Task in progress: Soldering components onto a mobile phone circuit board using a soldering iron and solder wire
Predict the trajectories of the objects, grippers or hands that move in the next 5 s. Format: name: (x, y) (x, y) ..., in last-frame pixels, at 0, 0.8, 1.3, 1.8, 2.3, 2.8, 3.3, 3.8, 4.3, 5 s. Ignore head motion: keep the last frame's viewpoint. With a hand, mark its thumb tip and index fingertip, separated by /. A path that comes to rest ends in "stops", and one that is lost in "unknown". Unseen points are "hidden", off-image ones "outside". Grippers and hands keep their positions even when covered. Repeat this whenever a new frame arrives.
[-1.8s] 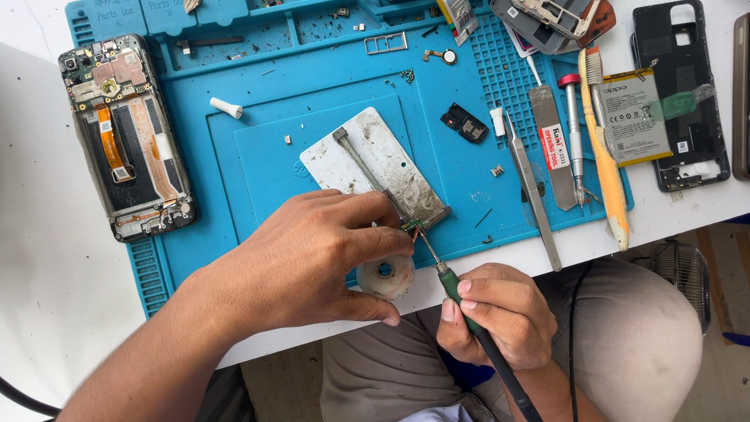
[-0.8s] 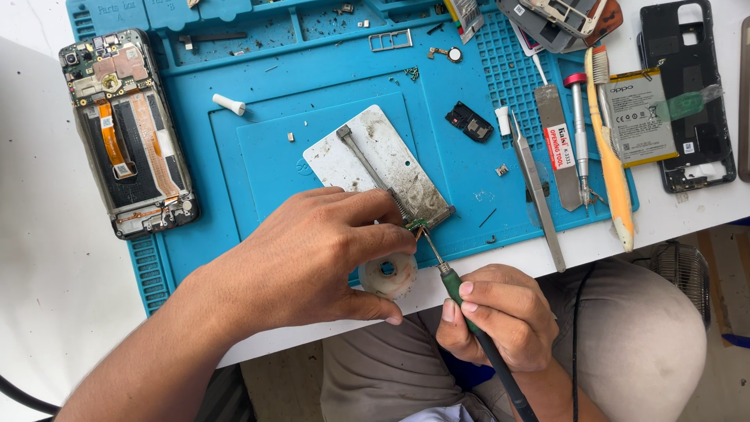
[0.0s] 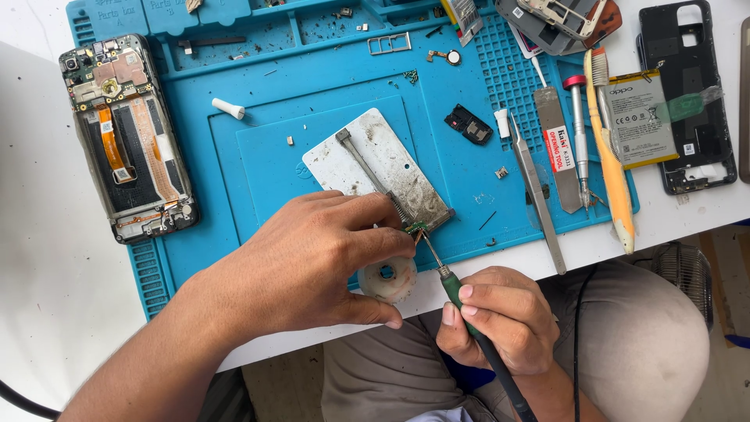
green and black soldering iron: (477, 333) (477, 333) (478, 333) (477, 332) (476, 332) (477, 335) (499, 324) (547, 306) (530, 321) (542, 322)
round white spool of solder wick: (387, 273) (385, 270) (382, 257) (381, 255) (382, 254) (380, 249) (374, 232) (278, 180) (265, 235) (265, 235)
left hand: (396, 323)/(410, 251) (400, 320)/(408, 249) (405, 308)/(404, 233) (405, 303)/(401, 229) (405, 301)/(400, 229) (406, 294)/(401, 222) (399, 272)/(389, 202) (331, 210)/(268, 147) outside outside
right hand: (452, 311)/(473, 315) (452, 310)/(471, 313) (453, 311)/(471, 313) (452, 311)/(471, 314) (451, 311)/(470, 313) (452, 311)/(469, 313) (474, 305)/(498, 303) (515, 284)/(533, 281) (500, 286)/(526, 290) (514, 292)/(535, 296)

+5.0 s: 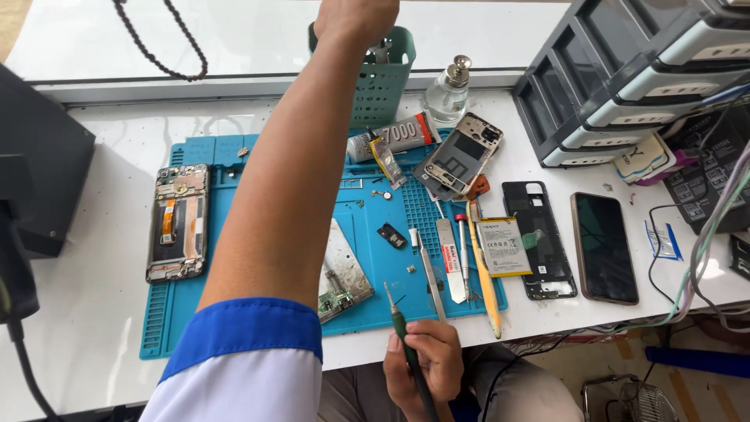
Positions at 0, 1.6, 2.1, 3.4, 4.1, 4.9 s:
flux syringe: hidden (250, 190) (276, 226) (285, 240) stops
left hand: (379, 21)/(380, 17) (222, 127)/(229, 140) (247, 181)/(278, 186) (248, 199)/(277, 215) stops

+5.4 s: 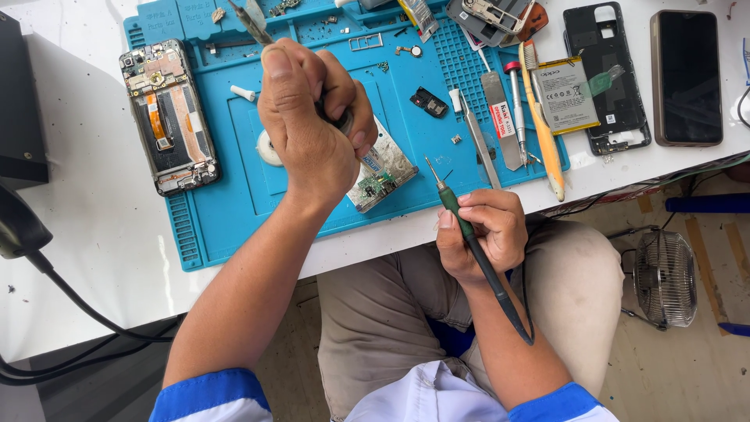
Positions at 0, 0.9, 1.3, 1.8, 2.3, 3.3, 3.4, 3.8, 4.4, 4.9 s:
left hand: (275, 59)/(315, 92) (269, 69)/(312, 99) (275, 69)/(312, 99) (273, 71)/(315, 100) (277, 72)/(317, 100) (282, 79)/(322, 108) (283, 75)/(320, 102) (272, 72)/(312, 104) outside outside
right hand: (449, 212)/(467, 215) (438, 225)/(452, 225) (437, 225)/(452, 223) (437, 225)/(452, 223) (437, 224)/(451, 224) (438, 223)/(452, 223) (438, 222)/(453, 222) (439, 223)/(453, 222) (440, 218)/(452, 223) (443, 212)/(455, 222)

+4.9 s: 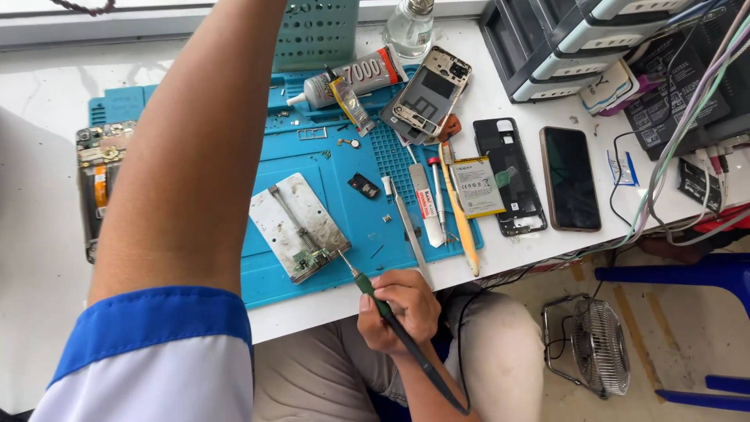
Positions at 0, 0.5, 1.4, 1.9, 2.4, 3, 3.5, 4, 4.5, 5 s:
green and black soldering iron: (388, 316) (392, 317) (392, 316) (384, 326) (370, 325) (362, 325) stops
round white spool of solder wick: (186, 240) (186, 240) (254, 274) (247, 266) (258, 266) (261, 265) (266, 266) (265, 266) (267, 267) (274, 266)
left hand: (290, 42)/(279, 18) (245, 185)/(221, 162) (291, 302)/(293, 250) (292, 300)/(299, 267) (296, 299)/(303, 263) (297, 302)/(303, 263) (296, 301)/(302, 261) (297, 301)/(303, 262) stops
right hand: (365, 290)/(377, 299) (368, 293)/(383, 297) (367, 293)/(383, 298) (365, 303)/(377, 307) (353, 306)/(362, 308) (346, 305)/(354, 309) stops

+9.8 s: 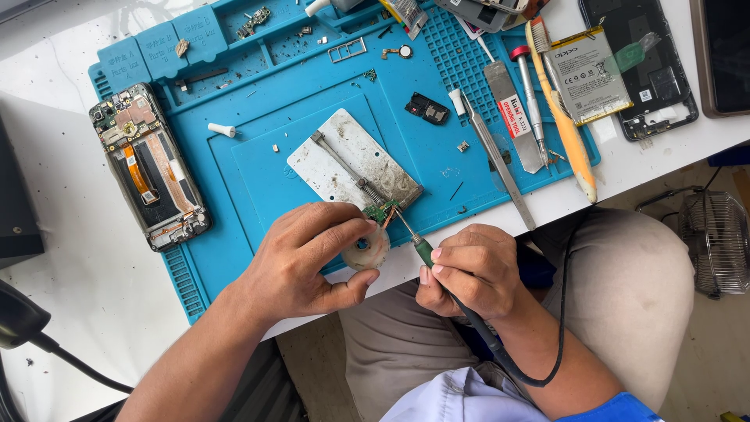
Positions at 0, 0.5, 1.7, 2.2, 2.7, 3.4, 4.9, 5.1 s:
round white spool of solder wick: (363, 245) (361, 240) (357, 231) (356, 229) (357, 228) (366, 245) (374, 248) (374, 248)
left hand: (377, 272)/(375, 230) (374, 265)/(372, 224) (371, 250)/(366, 212) (369, 248)/(364, 210) (369, 248)/(364, 210) (381, 267)/(379, 230) (384, 273)/(387, 240) (383, 272)/(387, 242)

